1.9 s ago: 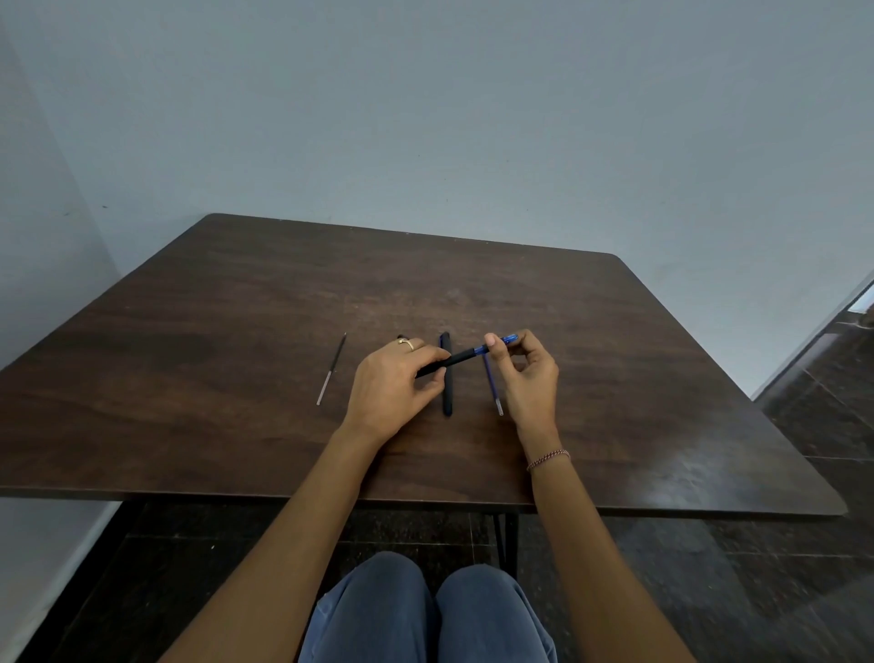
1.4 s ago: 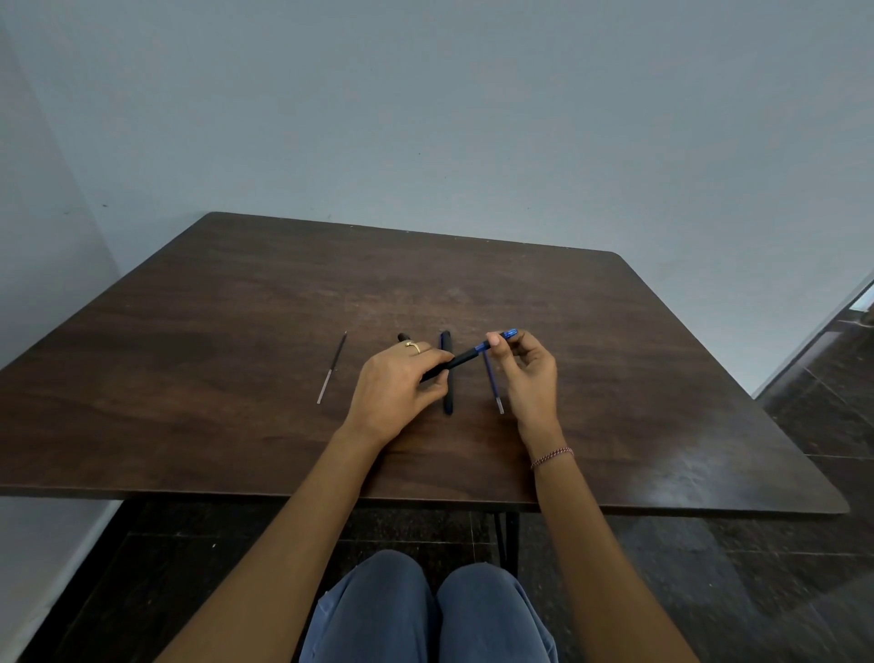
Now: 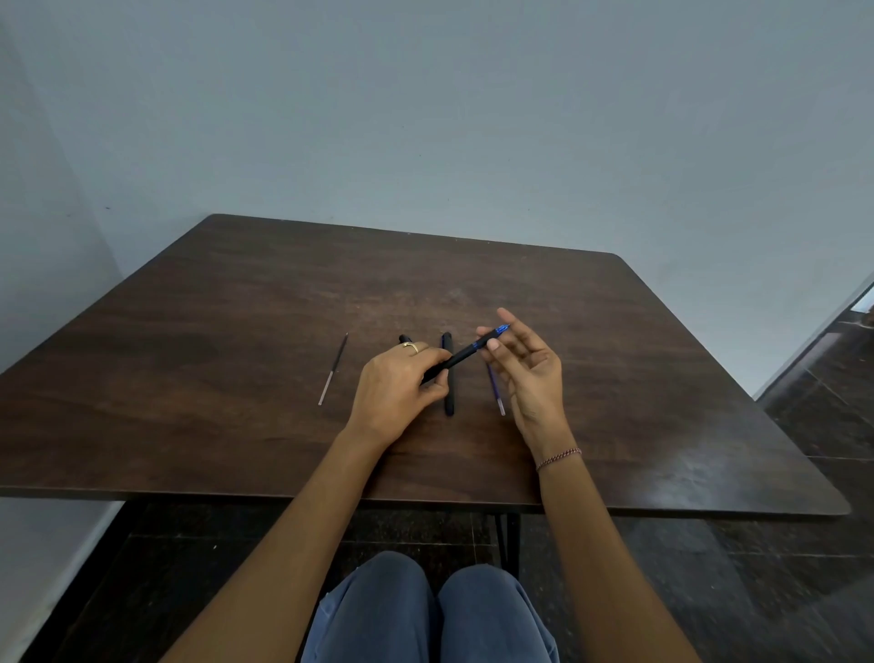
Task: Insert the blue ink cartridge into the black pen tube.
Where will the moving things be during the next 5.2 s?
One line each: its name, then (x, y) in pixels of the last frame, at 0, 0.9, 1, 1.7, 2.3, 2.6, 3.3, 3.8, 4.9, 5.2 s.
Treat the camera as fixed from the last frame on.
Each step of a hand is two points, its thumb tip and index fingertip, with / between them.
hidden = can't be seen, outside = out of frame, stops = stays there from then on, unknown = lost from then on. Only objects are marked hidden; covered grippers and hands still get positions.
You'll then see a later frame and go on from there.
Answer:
right hand: (490, 343)/(496, 312) (492, 347)/(491, 323) (492, 349)/(489, 330) (479, 350)/(490, 317) (477, 350)/(488, 317) (479, 353)/(489, 318) (476, 354)/(491, 316) (475, 352)/(492, 315) (492, 340)/(485, 334) (486, 344)/(490, 317)

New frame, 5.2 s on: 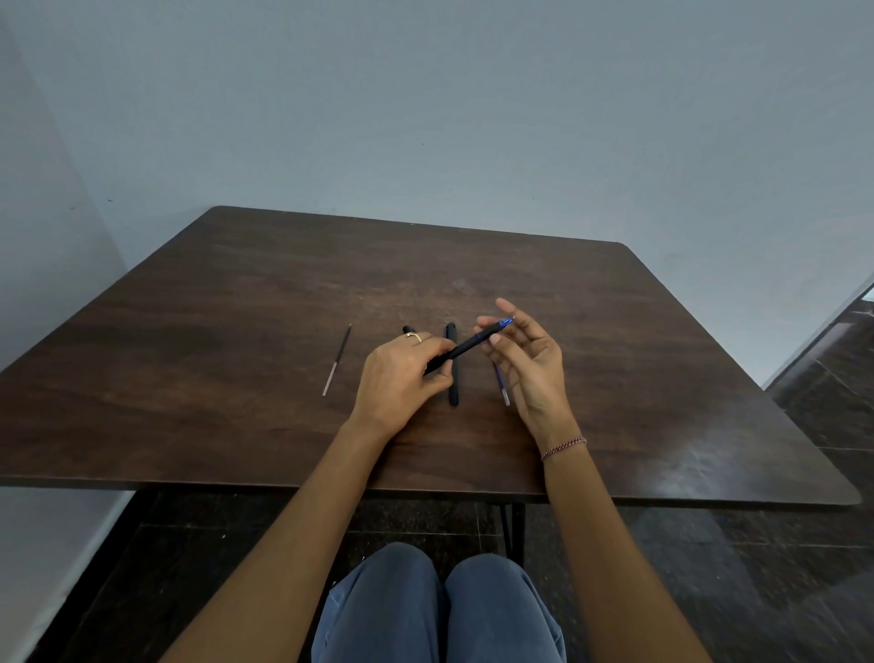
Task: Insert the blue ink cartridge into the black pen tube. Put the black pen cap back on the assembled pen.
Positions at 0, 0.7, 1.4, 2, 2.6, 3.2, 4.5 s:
black pen with blue tip: (467, 344) (466, 345) (467, 342) (411, 301) (411, 302) (438, 324) (458, 338)
black pen cap: (407, 329) (407, 329) (407, 329) (407, 329) (461, 315) (509, 302) (493, 305)
left hand: (445, 362)/(450, 347) (446, 363)/(451, 347) (445, 359)/(449, 345) (408, 331)/(405, 315) (410, 334)/(405, 316) (424, 344)/(425, 332) (444, 357)/(447, 340)
right hand: (490, 334)/(495, 307) (499, 329)/(496, 318) (499, 328)/(496, 319) (433, 313)/(426, 307) (414, 329)/(421, 328) (517, 308)/(532, 292) (483, 319)/(504, 295)

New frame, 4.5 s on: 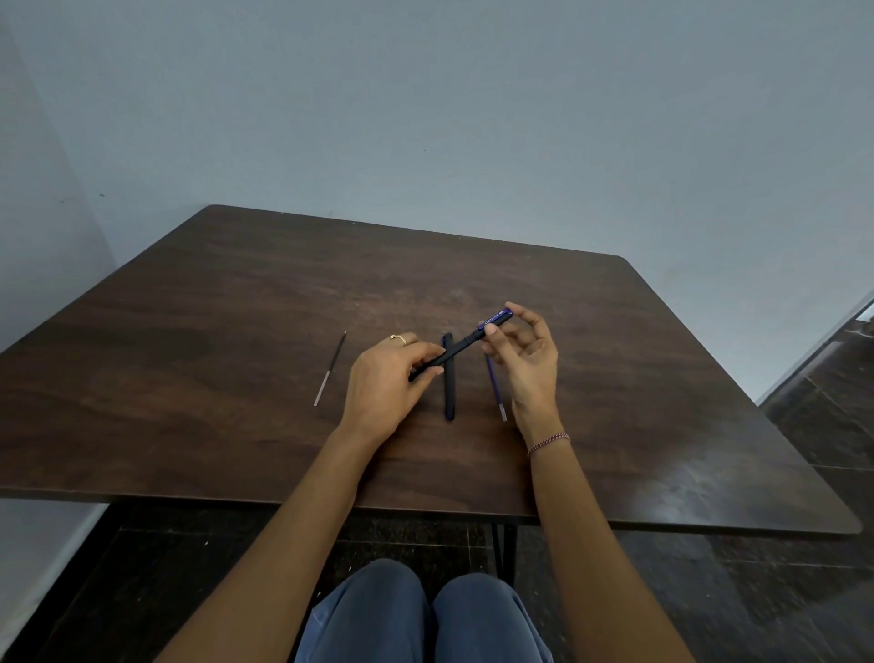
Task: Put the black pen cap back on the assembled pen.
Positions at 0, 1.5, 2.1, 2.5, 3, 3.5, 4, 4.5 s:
black pen with blue tip: (456, 349) (485, 357) (500, 352) (543, 364) (566, 372) (558, 382) stops
black pen cap: (496, 320) (507, 316) (522, 316) (555, 327) (565, 340) (550, 355) stops
left hand: (441, 367)/(444, 350) (467, 414)/(465, 381) (483, 405)/(472, 380) (546, 427)/(516, 385) (584, 424)/(539, 344) (589, 422)/(524, 321) stops
right hand: (482, 330)/(504, 305) (471, 339)/(511, 296) (492, 332)/(525, 298) (565, 311)/(544, 314) (592, 302)/(553, 322) (564, 321)/(558, 336) (558, 324)/(553, 340) (558, 322)/(547, 343)

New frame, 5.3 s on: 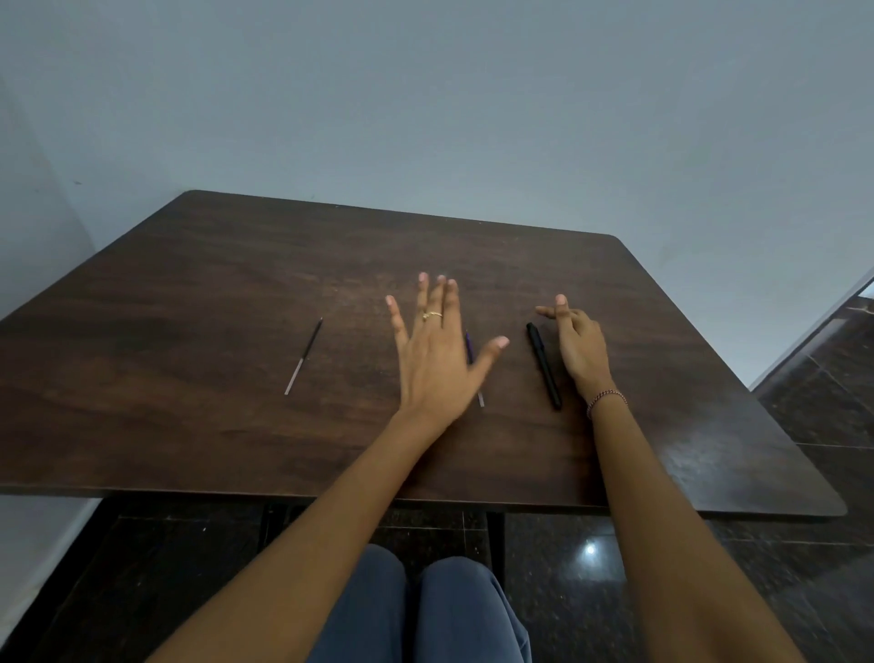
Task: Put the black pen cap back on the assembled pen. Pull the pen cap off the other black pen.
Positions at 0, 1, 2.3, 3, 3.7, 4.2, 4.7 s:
black pen tube: (407, 350) (419, 361) (392, 340) (378, 322) (375, 330) (391, 335) (411, 318)
black pen cap: hidden (423, 333) (382, 288) (360, 281) (319, 282) (309, 276) (394, 320)
blue-tipped black pen grip: hidden hidden hidden hidden (364, 311) (375, 304) (402, 281)
left hand: (510, 333)/(446, 278) (431, 409)/(420, 312) (387, 292)/(412, 297) (383, 289)/(393, 299) (346, 285)/(314, 275) (332, 283)/(323, 286) (403, 326)/(382, 309)
right hand: (560, 295)/(533, 311) (440, 324)/(424, 312) (390, 327)/(395, 321) (391, 333)/(377, 340) (388, 342)/(384, 338) (396, 339)/(398, 338) (415, 323)/(416, 318)

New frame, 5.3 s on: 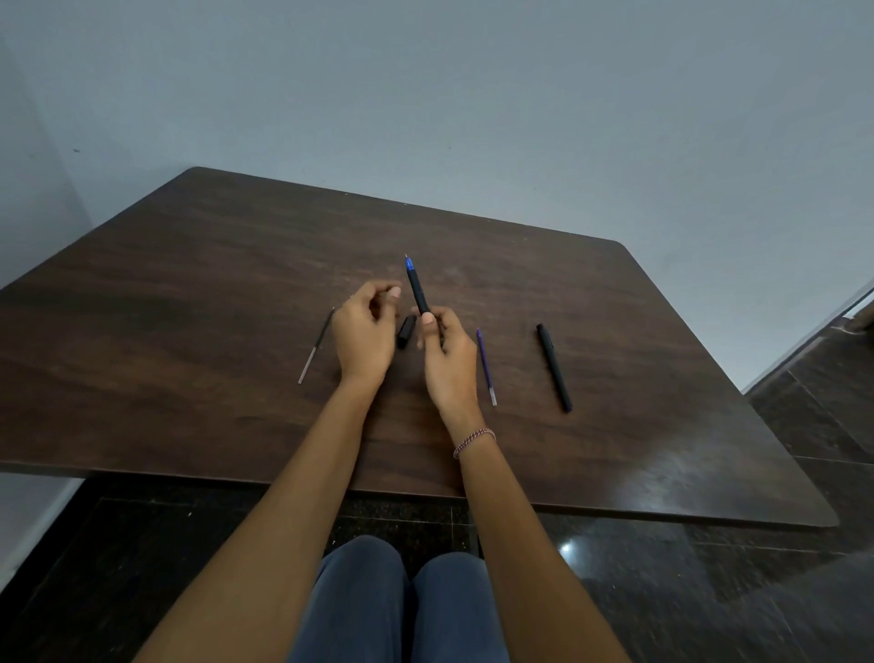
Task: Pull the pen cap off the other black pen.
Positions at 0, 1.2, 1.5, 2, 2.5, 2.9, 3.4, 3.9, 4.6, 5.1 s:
black pen tube: (425, 309) (411, 312) (410, 318) (410, 319) (412, 314) stops
blue-tipped black pen grip: (411, 271) (396, 279) (396, 281) (392, 280) (399, 277) stops
left hand: (389, 291)/(393, 281) (396, 286)/(394, 271) (385, 278)/(404, 270) (392, 281)/(392, 276) (404, 291)/(404, 278) (399, 290)/(411, 273) (397, 289)/(414, 277) (397, 282)/(402, 277) (403, 292)/(414, 276) (402, 286)/(415, 277)
right hand: (427, 314)/(414, 318) (417, 316)/(404, 331) (408, 325)/(405, 312) (408, 325)/(404, 301) (411, 323)/(407, 305) stops

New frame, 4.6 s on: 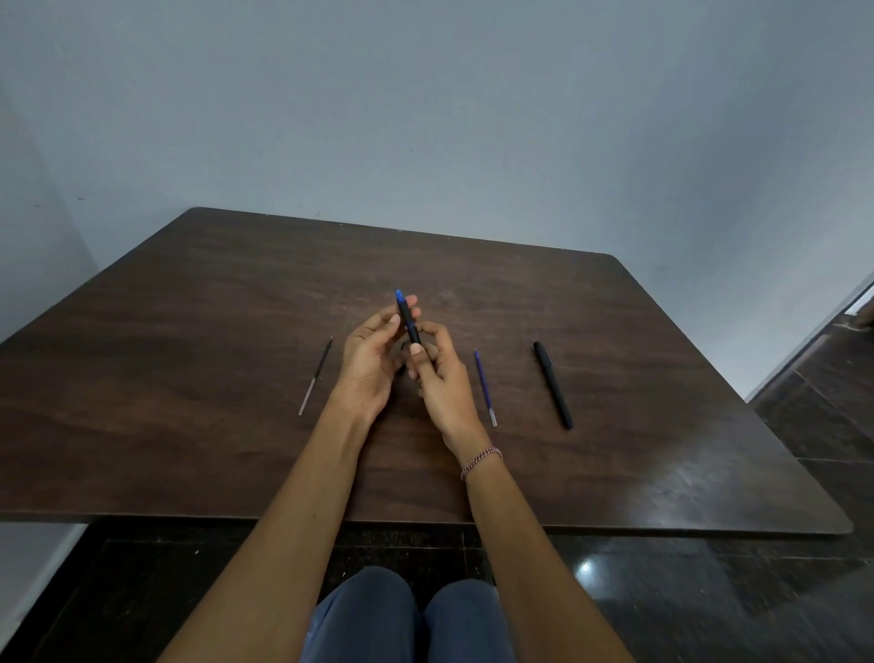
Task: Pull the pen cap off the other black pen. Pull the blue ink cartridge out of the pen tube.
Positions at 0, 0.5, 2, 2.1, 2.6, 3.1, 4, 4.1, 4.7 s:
blue-tipped black pen grip: (403, 303) (399, 302) (365, 304) (380, 320) (381, 346) hidden hidden hidden (386, 359)
blue ink cartridge: hidden hidden (399, 316) (405, 314) (408, 312) (413, 310) (416, 312) (413, 310) (398, 308)
left hand: (398, 319)/(408, 303) (397, 313)/(409, 304) (368, 316)/(360, 314) (377, 327)/(370, 326) (384, 342)/(371, 340) (390, 319)/(387, 313) (419, 323)/(415, 317) (416, 320)/(412, 316) (400, 310)/(395, 307)
right hand: (413, 345)/(408, 326) (411, 345)/(405, 327) (419, 350)/(408, 330) (422, 348)/(411, 328) (423, 346)/(412, 324) (426, 344)/(416, 324) (427, 346)/(424, 338) (427, 346)/(423, 338) (421, 349)/(417, 342)

